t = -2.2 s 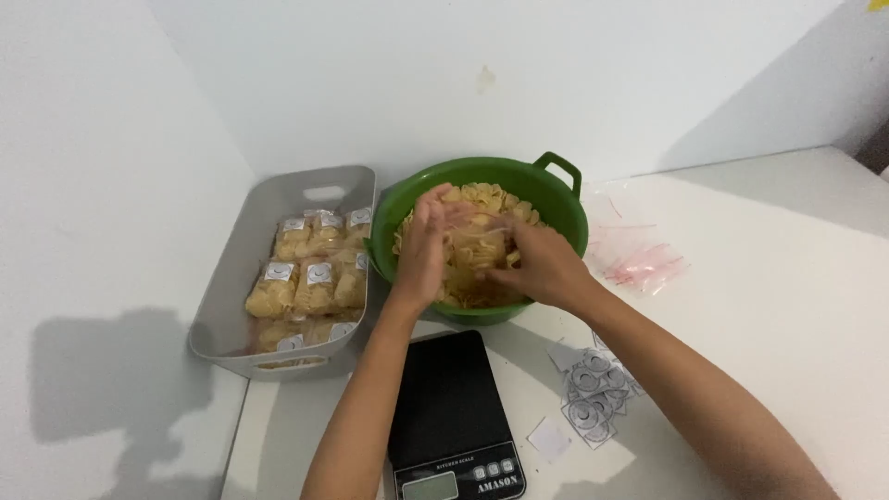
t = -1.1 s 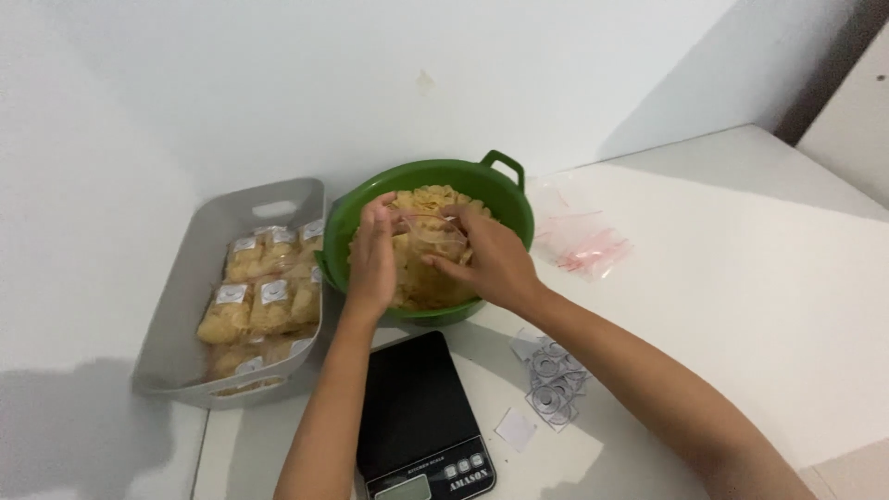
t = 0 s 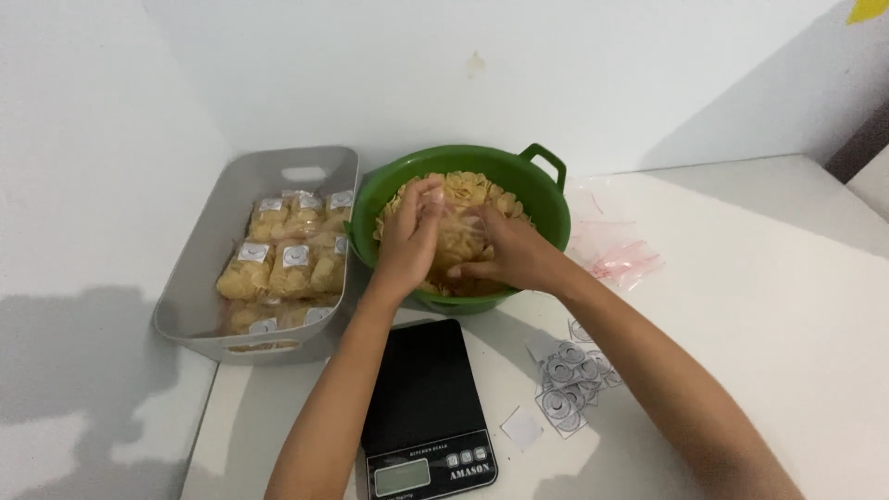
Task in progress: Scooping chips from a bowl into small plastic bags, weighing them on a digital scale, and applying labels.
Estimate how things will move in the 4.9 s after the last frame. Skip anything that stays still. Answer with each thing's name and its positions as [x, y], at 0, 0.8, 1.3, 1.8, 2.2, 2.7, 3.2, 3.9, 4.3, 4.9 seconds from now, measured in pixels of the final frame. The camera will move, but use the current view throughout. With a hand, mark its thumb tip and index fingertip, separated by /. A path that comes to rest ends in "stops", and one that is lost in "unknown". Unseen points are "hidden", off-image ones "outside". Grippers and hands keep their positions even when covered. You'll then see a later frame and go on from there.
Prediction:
metal spoon: hidden hidden [496, 228] [524, 213] [536, 203] [532, 214] [536, 201] [533, 172] [542, 179] [532, 199]
left hand: [438, 191]/[440, 179] [487, 238]/[463, 200] [461, 212]/[441, 209] [450, 201]/[439, 199] [465, 210]/[462, 207] [495, 270]/[428, 175] [470, 258]/[428, 173] [479, 243]/[440, 181] [474, 238]/[436, 179] [470, 240]/[432, 177]
right hand: [454, 276]/[464, 214] [453, 265]/[466, 219] [492, 229]/[502, 192] [537, 212]/[541, 199] [572, 178]/[564, 185] [560, 191]/[545, 200] [583, 180]/[561, 182] [608, 149]/[582, 165] [596, 170]/[577, 175] [580, 180]/[559, 184]

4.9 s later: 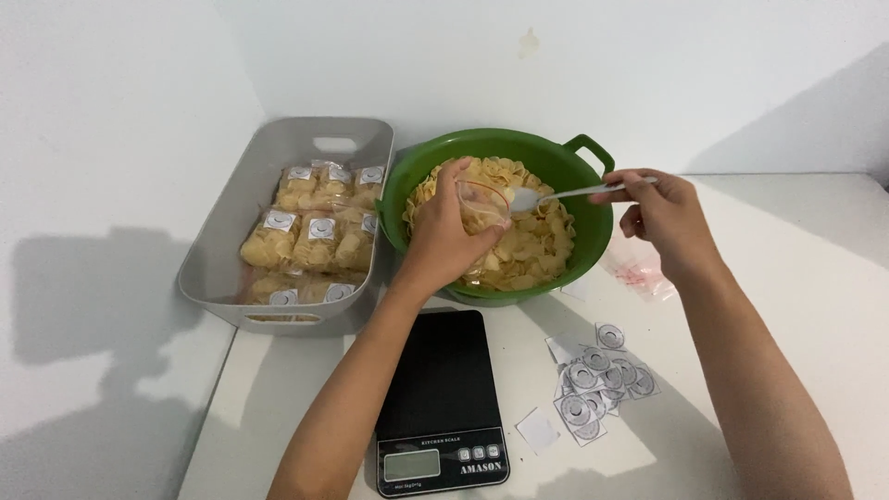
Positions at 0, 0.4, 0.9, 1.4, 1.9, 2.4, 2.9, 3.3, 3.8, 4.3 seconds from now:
clear zip bag of chips: [481, 217] [481, 217] [482, 216] [483, 216] [483, 215] [484, 216] [474, 209] [475, 204] [477, 225] [467, 250]
metal spoon: [574, 193] [588, 162] [588, 186] [566, 203] [584, 162] [588, 175] [560, 220] [568, 230] stops
left hand: [505, 232]/[471, 160] [505, 233]/[473, 165] [504, 234]/[472, 164] [501, 234]/[467, 163] [503, 238]/[471, 163] [505, 236]/[471, 166] [515, 219]/[452, 153] [501, 200]/[452, 149] [412, 178]/[427, 136] [458, 314]/[427, 229]
right hand: [629, 178]/[605, 180] [674, 149]/[639, 158] [642, 180]/[618, 185] [620, 188]/[596, 188] [655, 164]/[629, 158] [669, 159]/[637, 172] [592, 207]/[595, 194] [473, 259]/[490, 204] [461, 260]/[482, 217] [456, 277]/[493, 247]

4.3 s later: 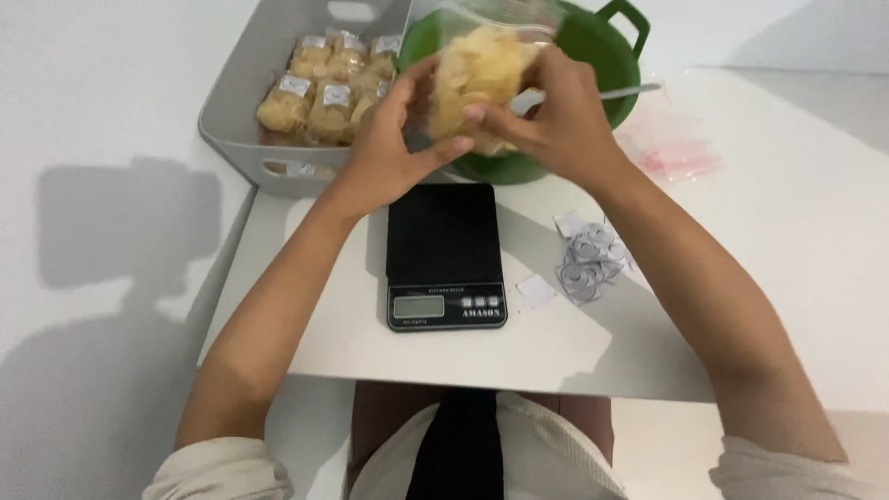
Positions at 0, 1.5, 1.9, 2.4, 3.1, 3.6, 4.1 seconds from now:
clear zip bag of chips: [482, 76] [408, 196] [415, 203] [411, 206] [411, 210] [429, 213] [434, 230]
left hand: [468, 139]/[444, 56] [429, 240]/[407, 205] [428, 247]/[406, 209] [428, 248]/[405, 208] [424, 252]/[398, 206] [434, 254]/[407, 205] [440, 262]/[416, 195]
right hand: [469, 106]/[508, 80] [547, 268]/[533, 221] [542, 265]/[531, 220] [538, 265]/[528, 223] stops

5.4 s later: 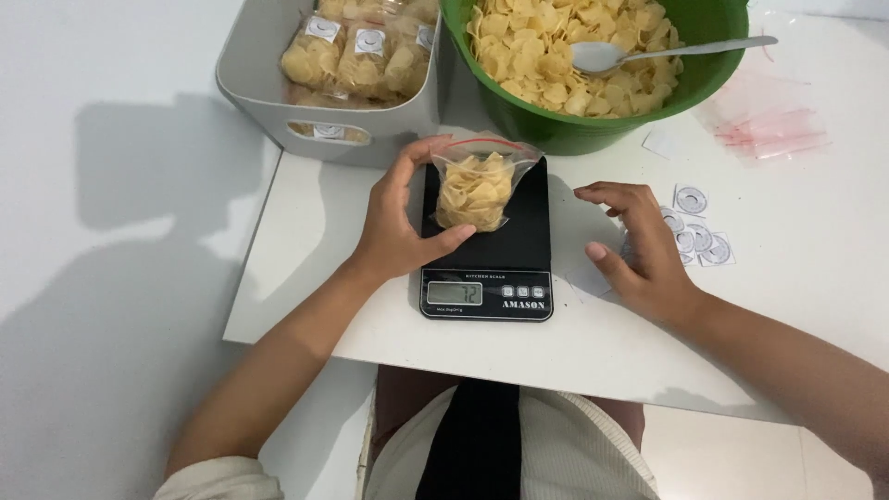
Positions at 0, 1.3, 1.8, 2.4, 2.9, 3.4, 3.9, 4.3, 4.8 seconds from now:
clear zip bag of chips: [475, 185] [483, 45] outside outside [569, 1] [538, 1] [468, 192] [474, 174] [476, 173]
left hand: [476, 232]/[443, 144] [540, 45]/outside [613, 2]/outside [610, 10]/outside [588, 41]/outside outside [416, 152]/[425, 83] [448, 180]/[430, 96] [439, 177]/[429, 88]
right hand: [592, 245]/[585, 193] [542, 80]/[542, 57] outside outside [563, 32]/outside outside [488, 195]/[471, 147] [476, 190]/[476, 123] [472, 217]/[485, 106]

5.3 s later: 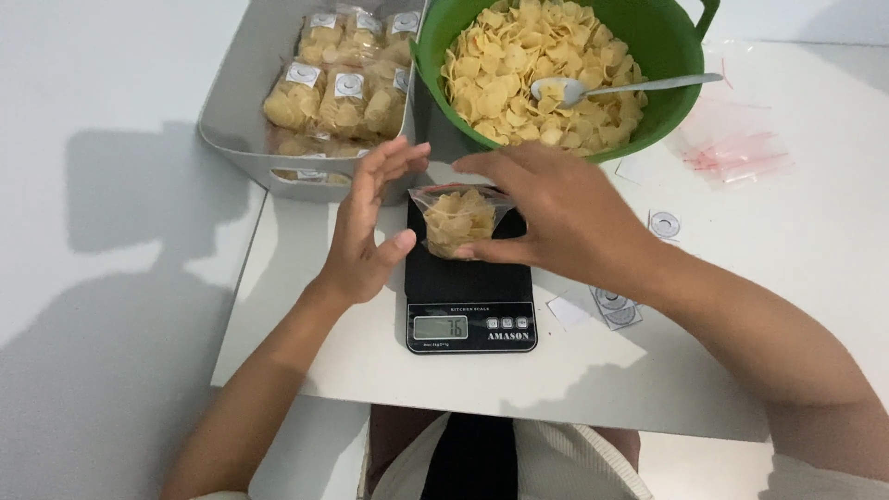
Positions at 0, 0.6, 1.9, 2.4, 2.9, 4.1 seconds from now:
clear zip bag of chips: [460, 221] [435, 133] [455, 210] [462, 208] [461, 205] [466, 211]
left hand: [412, 230]/[403, 142] [489, 165]/[444, 107] [509, 233]/[442, 141] [512, 254]/[415, 125] [474, 247]/[395, 134] [463, 217]/[417, 132]
right hand: [457, 258]/[459, 166] outside [442, 161]/[440, 159] [478, 188]/[451, 173] [469, 252]/[455, 149] [515, 72]/[516, 54]

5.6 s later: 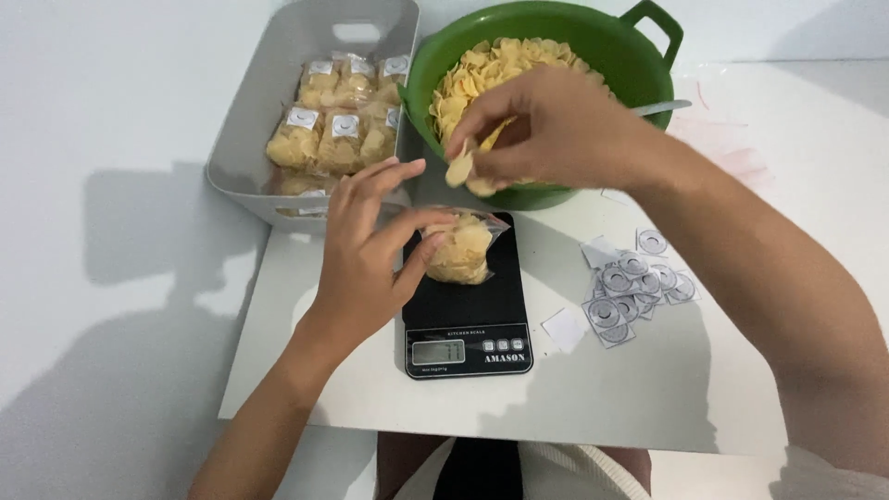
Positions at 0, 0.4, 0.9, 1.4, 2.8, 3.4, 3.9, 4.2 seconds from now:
clear zip bag of chips: [460, 247] [464, 247] [461, 246] [461, 242] [457, 243] [460, 241] [517, 248] [581, 233]
pinch of yellow chips: [468, 171] [447, 197] hidden hidden hidden hidden hidden hidden
left hand: [441, 229]/[450, 217] [439, 224]/[439, 229] [437, 229]/[438, 223] [438, 229]/[428, 181] [454, 261]/[432, 194] [450, 245]/[435, 190] [510, 213]/[507, 206] [525, 214]/[541, 190]
right hand: [473, 175]/[452, 162] [452, 202]/[435, 199] [456, 202]/[442, 208] [448, 199]/[448, 175] [466, 207]/[469, 200] [484, 136]/[489, 137] [503, 309]/[536, 180] [547, 271]/[564, 192]

